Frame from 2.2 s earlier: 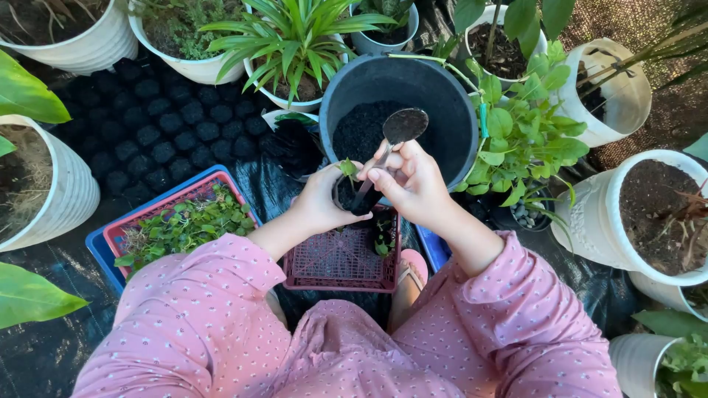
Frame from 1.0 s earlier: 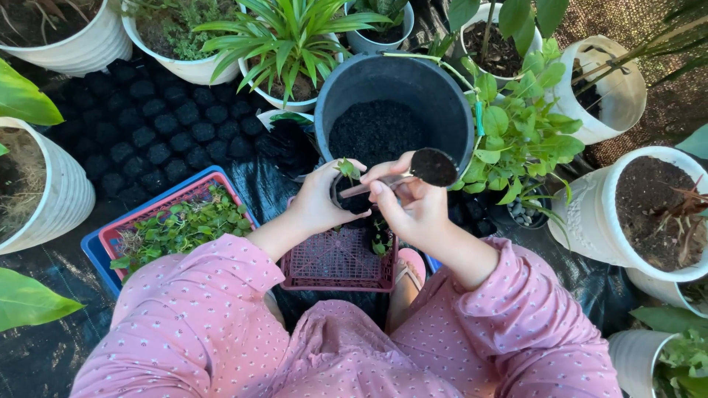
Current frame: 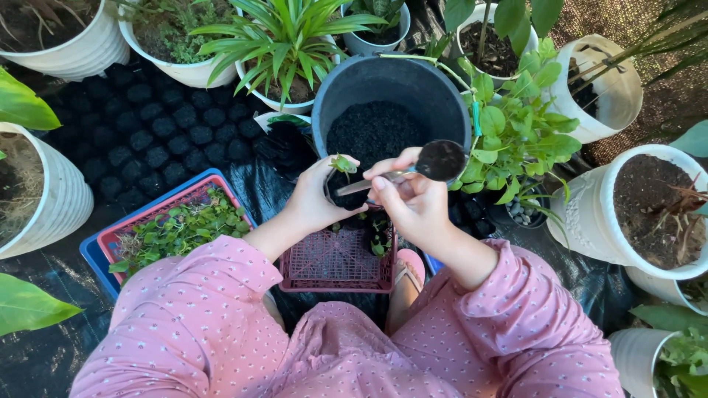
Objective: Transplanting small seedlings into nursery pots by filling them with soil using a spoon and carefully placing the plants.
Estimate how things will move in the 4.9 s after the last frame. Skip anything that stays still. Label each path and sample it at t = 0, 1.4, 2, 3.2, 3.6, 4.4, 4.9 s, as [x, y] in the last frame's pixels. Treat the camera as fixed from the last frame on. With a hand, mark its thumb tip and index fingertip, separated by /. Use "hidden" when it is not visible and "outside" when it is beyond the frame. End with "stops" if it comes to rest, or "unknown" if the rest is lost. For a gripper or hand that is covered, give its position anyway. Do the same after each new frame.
metal spoon: [403, 174] [396, 210] [420, 173] [419, 170] [432, 163] [408, 184] [407, 185]
right hand: [377, 180]/[394, 163] [368, 199]/[381, 205] [387, 172]/[403, 170] [382, 174]/[395, 166] [408, 159]/[425, 149] [380, 183]/[390, 175] [381, 186]/[389, 175]

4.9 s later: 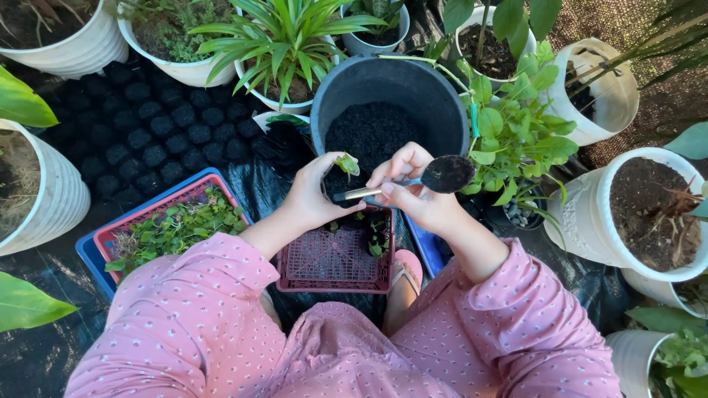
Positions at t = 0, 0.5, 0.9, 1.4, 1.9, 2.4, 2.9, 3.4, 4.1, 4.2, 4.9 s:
metal spoon: [407, 184] [427, 159] [412, 138] [397, 137] [416, 165] [354, 221] [356, 226] [367, 232] [395, 221] [398, 220] [391, 221]
left hand: [363, 203]/[355, 162] [362, 206]/[355, 164] [365, 200]/[355, 158] [371, 199]/[361, 163] [364, 189]/[351, 152] [350, 190]/[345, 149] [357, 191]/[350, 147] [356, 195]/[350, 152] [362, 203]/[355, 163] [361, 201]/[355, 162] [364, 207]/[357, 166]
right hand: [381, 185]/[389, 174] [402, 166]/[416, 150] [398, 147]/[403, 135] [387, 142]/[389, 138] [396, 161]/[413, 158] [347, 217]/[346, 217] [350, 226]/[353, 229] [358, 224]/[364, 228] [368, 207]/[374, 216] [374, 198]/[381, 201] [366, 207]/[371, 219]

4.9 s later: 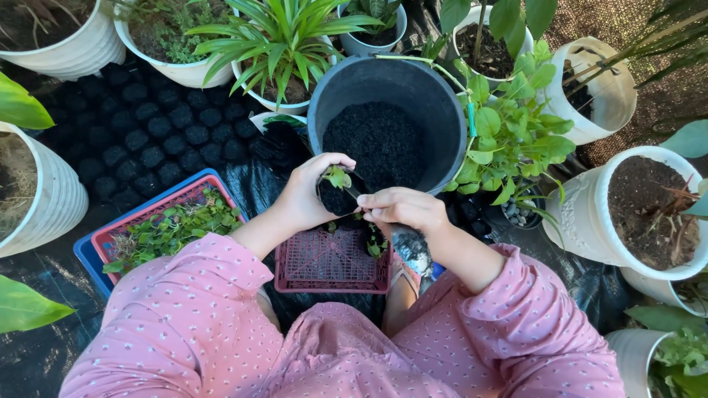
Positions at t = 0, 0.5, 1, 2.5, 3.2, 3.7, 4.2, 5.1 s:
metal spoon: [387, 221] [427, 166] [412, 185] [403, 162] [418, 175] [381, 224] [370, 225] [378, 149]
small black nursery pot with seedling: [341, 190] [336, 179] [340, 183] [336, 175] [336, 177] [339, 184] [338, 182] [326, 171]
left hand: [361, 208]/[353, 167] [353, 190]/[343, 149] [361, 197]/[349, 157] [348, 181]/[336, 146] [356, 190]/[342, 150] [361, 199]/[349, 158] [356, 195]/[346, 154] [347, 182]/[331, 144]
right hand: [362, 207]/[367, 219] [409, 168]/[419, 168] [380, 185]/[389, 183] [389, 157]/[398, 157] [394, 178]/[410, 177] [357, 209]/[360, 211] [356, 211]/[359, 217] [390, 155]/[385, 155]

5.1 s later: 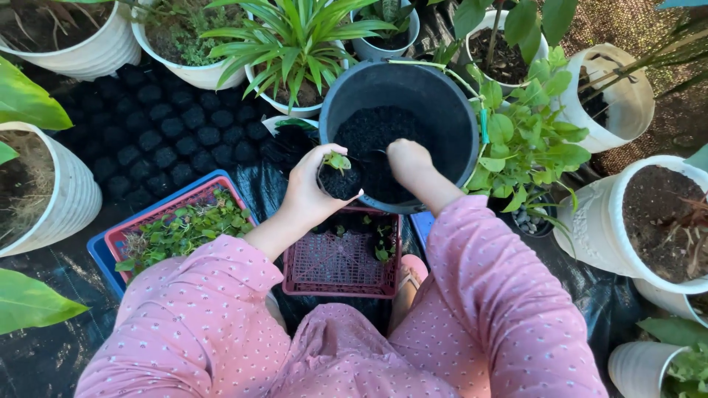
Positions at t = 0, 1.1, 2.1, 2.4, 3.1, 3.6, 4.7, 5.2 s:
metal spoon: [389, 154] [392, 176] [396, 165] [403, 159] [434, 144] [434, 145] [455, 143] [450, 150]
small black nursery pot with seedling: [338, 177] [346, 180] [346, 179] [346, 174] [341, 158] [343, 160] [370, 191] [373, 191]
left hand: [360, 188]/[345, 149] [366, 195]/[352, 154] [365, 194]/[353, 153] [365, 191]/[350, 149] [354, 175]/[331, 138] [357, 178]/[340, 137] [380, 215]/[378, 180] [379, 215]/[381, 172]
right hand: [401, 160]/[395, 159] [402, 179]/[392, 175] [409, 142]/[396, 155] [431, 134]/[413, 147] [502, 110]/[474, 131] [504, 111]/[474, 133] [513, 109]/[488, 129] [502, 117]/[481, 135]

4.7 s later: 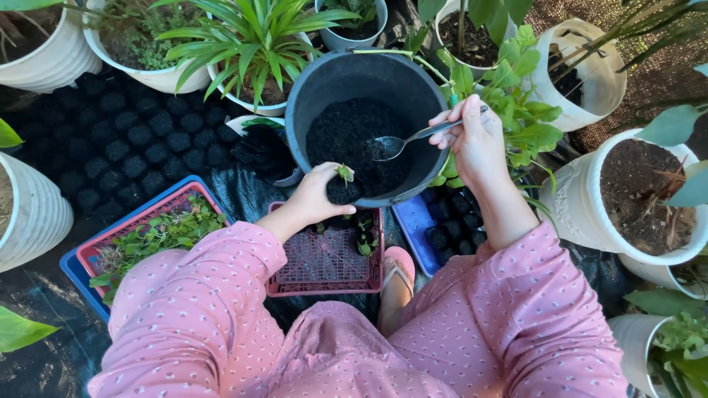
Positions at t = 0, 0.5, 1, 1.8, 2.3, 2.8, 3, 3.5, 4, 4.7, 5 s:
metal spoon: [421, 134] [418, 141] [417, 149] [395, 158] [379, 185] [388, 183] [397, 173] [384, 177] [395, 163] [397, 148] [404, 106]
small black nursery pot with seedling: [343, 188] [346, 187] [348, 186] [347, 188] [349, 187] [348, 186] [345, 186] [342, 185] [342, 182] [333, 152] [331, 143]
left hand: [355, 212]/[351, 177] [353, 212]/[353, 168] [352, 206]/[356, 164] [351, 205]/[356, 173] [351, 206]/[353, 174] [350, 205]/[351, 172] [350, 206]/[350, 167] [346, 211]/[342, 159] [355, 205]/[348, 157] [355, 170]/[339, 123] [351, 164]/[335, 116]
right hand: [476, 95]/[453, 117] [467, 103]/[447, 124] [459, 111]/[442, 130] [427, 127]/[413, 147] [368, 205]/[366, 196] [390, 195]/[384, 189] [398, 179]/[395, 180] [387, 162]/[384, 172] [400, 149]/[394, 156] [417, 159]/[401, 147] [408, 132]/[404, 119]

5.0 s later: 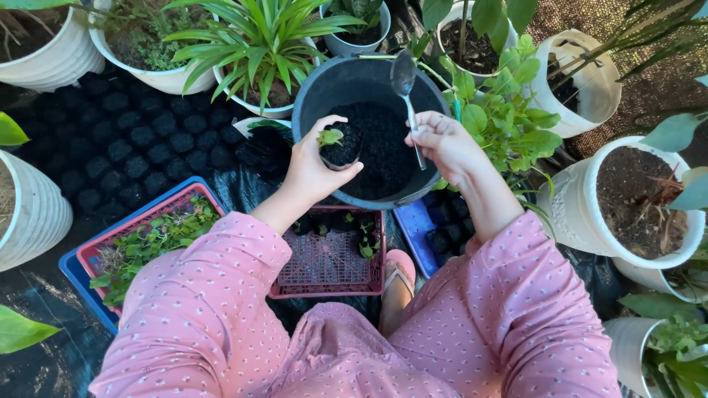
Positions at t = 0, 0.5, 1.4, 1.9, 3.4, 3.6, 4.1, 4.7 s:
metal spoon: [410, 111] [437, 119] [389, 196] [366, 210] [424, 151] [427, 141] [415, 142] [412, 143]
small black nursery pot with seedling: [340, 146] [354, 154] [344, 161] [340, 163] [346, 172] [347, 173] stops
left hand: [359, 167]/[345, 120] [371, 178]/[359, 131] [364, 185]/[351, 134] [356, 183]/[346, 132] [360, 194]/[355, 134] [360, 196]/[357, 137] [357, 199]/[358, 140] [351, 199]/[360, 144]
right hand: [413, 136]/[409, 123] [405, 121]/[414, 117] [367, 181]/[364, 181] [358, 218]/[345, 195] [403, 150]/[393, 152] [408, 135]/[398, 135] [390, 143]/[382, 140] [384, 145]/[376, 142]

